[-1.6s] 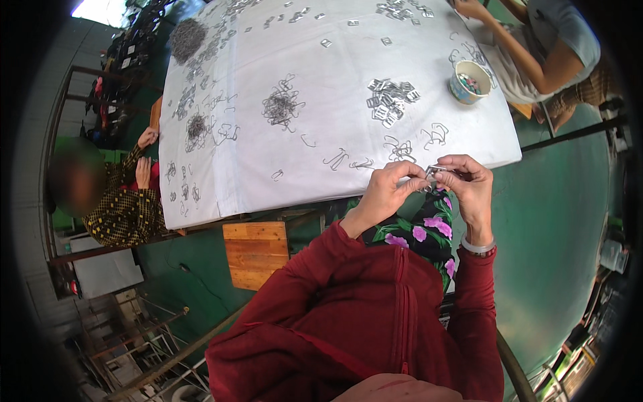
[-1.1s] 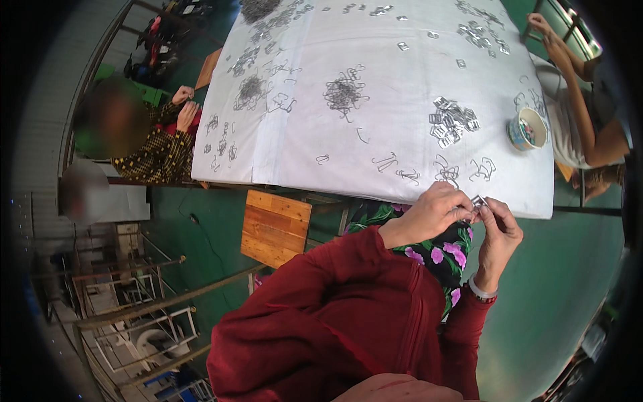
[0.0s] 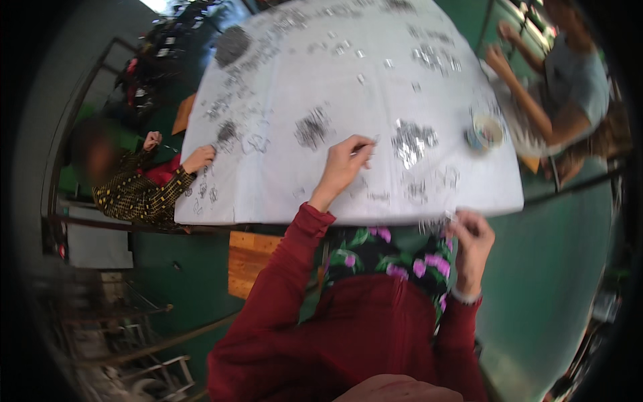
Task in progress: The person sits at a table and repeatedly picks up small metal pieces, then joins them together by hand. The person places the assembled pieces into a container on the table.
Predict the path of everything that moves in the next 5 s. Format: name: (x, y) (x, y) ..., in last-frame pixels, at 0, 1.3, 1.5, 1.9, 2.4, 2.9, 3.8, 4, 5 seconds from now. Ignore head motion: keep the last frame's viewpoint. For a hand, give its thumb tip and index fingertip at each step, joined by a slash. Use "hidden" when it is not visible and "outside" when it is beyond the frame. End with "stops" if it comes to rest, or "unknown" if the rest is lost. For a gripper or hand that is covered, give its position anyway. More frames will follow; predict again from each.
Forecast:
chain of metal buckles and wire hooks: (440, 222) (415, 224) (418, 224) (438, 204) (434, 213) (451, 219) (448, 225) (446, 226) (436, 231)
left hand: (370, 148)/(371, 145) (411, 220)/(413, 214) (414, 215)/(415, 209) (431, 211)/(432, 205) (426, 239)/(427, 202) (300, 256)/(422, 267) (302, 118)/(304, 113) (286, 115)/(288, 110) (432, 232)/(431, 225)
right hand: (453, 223)/(456, 215) (410, 165)/(405, 153) (426, 150)/(425, 139) (447, 199)/(450, 190) (463, 212)/(467, 203) (470, 219)/(473, 213) (464, 225)/(468, 219) (462, 225)/(465, 219) (438, 238)/(440, 232)

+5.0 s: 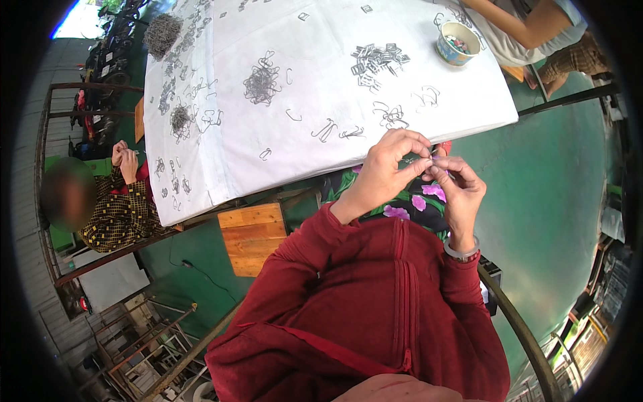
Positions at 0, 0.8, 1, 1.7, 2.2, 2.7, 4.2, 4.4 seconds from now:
chain of metal buckles and wire hooks: (431, 161) (424, 174) (428, 174) (431, 161) (433, 136) (427, 139) (430, 147) (427, 145)
left hand: (426, 163)/(424, 155) (414, 172)/(420, 168) (422, 173)/(427, 170) (426, 167)/(424, 161) (427, 147)/(426, 140) (421, 149)/(415, 142) (423, 156)/(422, 149) (425, 153)/(422, 147)
right hand: (435, 168)/(436, 161) (301, 389)/(229, 326) (371, 305)/(349, 197) (403, 73)/(405, 66) (443, 132)/(441, 124) (437, 139)/(436, 130) (433, 155)/(435, 146) (430, 157)/(431, 149)

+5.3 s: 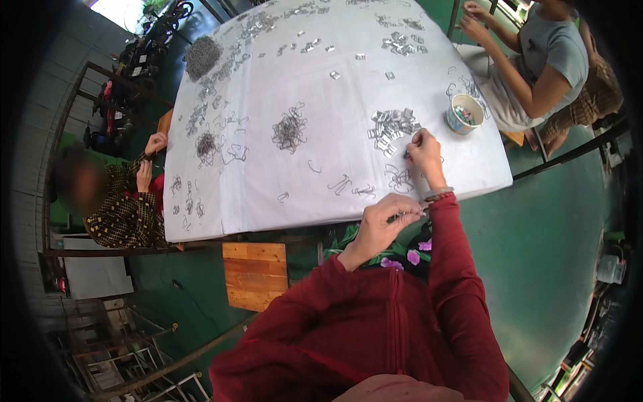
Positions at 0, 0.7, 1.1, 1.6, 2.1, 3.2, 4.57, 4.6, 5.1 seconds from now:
left hand: (414, 217)/(416, 212) (420, 210)/(420, 195) (300, 142)/(299, 140) (305, 125)/(304, 124) (431, 211)/(428, 206) (423, 212)/(424, 207) (277, 159)/(277, 158) (277, 159)/(277, 158) (417, 199)/(418, 195)
right hand: (408, 140)/(413, 140) (438, 198)/(440, 195) (437, 207)/(439, 204) (440, 208)/(444, 207) (437, 214)/(439, 208) (423, 134)/(423, 126) (448, 203)/(449, 198) (448, 204)/(449, 198) (437, 208)/(438, 199)

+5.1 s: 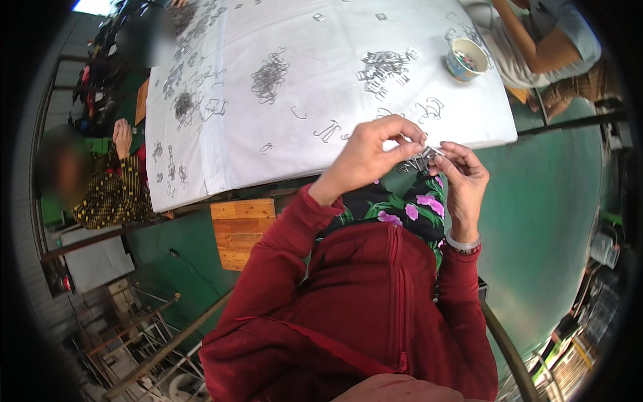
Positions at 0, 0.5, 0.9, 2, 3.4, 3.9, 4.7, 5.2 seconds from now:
chain of metal buckles and wire hooks: (420, 161) (401, 161) (419, 163) (418, 146) (420, 151) (414, 143) (512, 173) (525, 269)
left hand: (415, 145)/(416, 141) (426, 151)/(427, 147) (420, 154)/(418, 150) (430, 141)/(432, 138) (441, 150)/(446, 142) (459, 141)/(458, 132) (548, 205)/(555, 191) (570, 242)/(584, 229)
right hand: (437, 157)/(439, 147) (429, 160)/(429, 152) (422, 86)/(421, 77) (448, 134)/(447, 123) (458, 156)/(458, 145) (494, 153)/(494, 139) (534, 196)/(554, 187) unknown

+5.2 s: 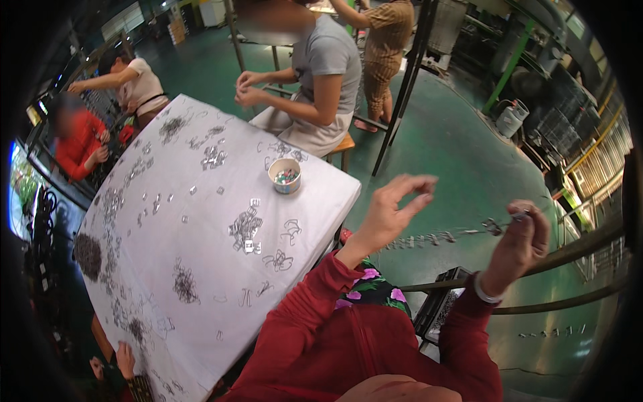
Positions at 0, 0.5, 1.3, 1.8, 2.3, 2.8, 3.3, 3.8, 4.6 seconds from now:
chain of metal buckles and wire hooks: (447, 236) (541, 294) (565, 319) (541, 319) (541, 319) (541, 319) hidden hidden hidden
left hand: (430, 202)/(432, 182) (349, 217)/(352, 213) (339, 215)/(343, 211) (348, 218)/(352, 215) (362, 238)/(366, 233) (179, 303)/(172, 305) (166, 289)/(166, 292) (194, 277)/(194, 277) (221, 263)/(223, 261)
right hand: (525, 219)/(532, 207) (603, 283)/(610, 278) unknown

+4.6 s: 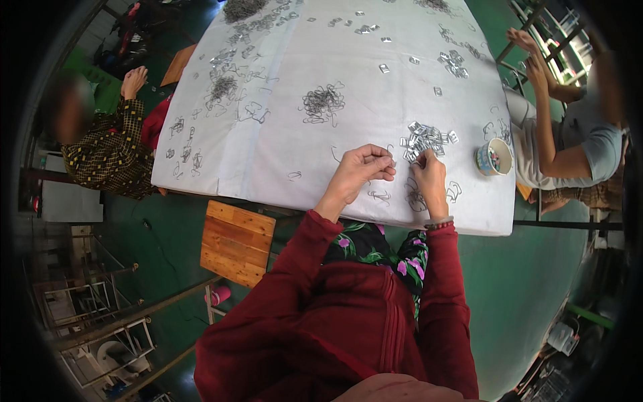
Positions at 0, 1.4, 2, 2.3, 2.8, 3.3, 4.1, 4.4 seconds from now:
short chain of metal buckles and wire hooks: hidden (406, 251) (414, 237) (400, 231) (420, 222) (428, 221) (450, 241) (450, 247)
left hand: (388, 159)/(389, 159) (406, 244)/(405, 240) (409, 231)/(407, 227) (395, 225)/(394, 220) (412, 229)/(413, 225) (405, 225)/(406, 205) (300, 145)/(296, 142) (298, 152)/(295, 151)
right hand: (415, 165)/(418, 159) (424, 189)/(418, 174) (417, 187)/(415, 176) (436, 206)/(433, 193) (431, 217)/(428, 204) (437, 224)/(440, 210) (453, 245)/(458, 233) (456, 252)/(461, 241)

